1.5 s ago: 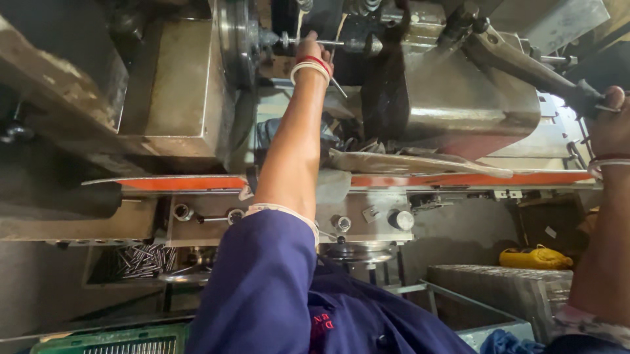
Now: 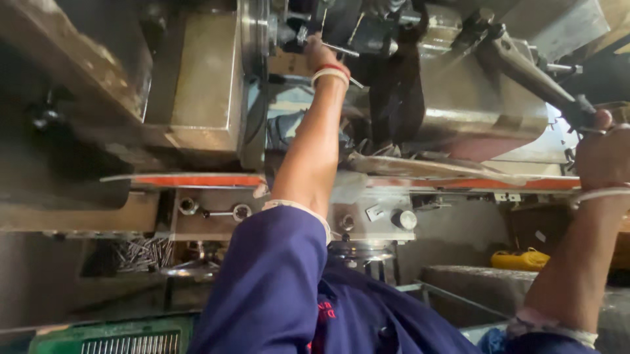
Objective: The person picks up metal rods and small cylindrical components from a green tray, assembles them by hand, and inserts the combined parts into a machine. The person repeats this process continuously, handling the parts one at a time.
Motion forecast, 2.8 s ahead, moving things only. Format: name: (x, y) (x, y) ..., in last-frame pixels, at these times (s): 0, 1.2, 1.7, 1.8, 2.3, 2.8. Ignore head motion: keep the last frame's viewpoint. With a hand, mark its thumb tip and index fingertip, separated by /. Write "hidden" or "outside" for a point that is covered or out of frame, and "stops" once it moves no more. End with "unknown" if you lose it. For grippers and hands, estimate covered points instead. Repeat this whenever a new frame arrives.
thin steel rod with collar: (333, 46) (317, 59) (324, 49) (324, 52) (319, 58) hidden
thin steel rod with collar: (352, 81) (329, 46) (329, 39) (330, 41) (331, 39) hidden
long dark metal machine lever: (537, 81) (535, 81) (537, 79) (539, 83) (552, 83) hidden
left hand: (315, 41)/(321, 42) (307, 44)/(309, 42) (305, 36)/(306, 34) (304, 35)/(307, 33) (309, 41)/(313, 37) (248, 121)/(246, 122)
right hand: (586, 126)/(589, 132) (578, 123)/(577, 127) (596, 132)/(606, 143) (598, 134)/(610, 144) (614, 124)/(617, 114) (254, 252)/(236, 233)

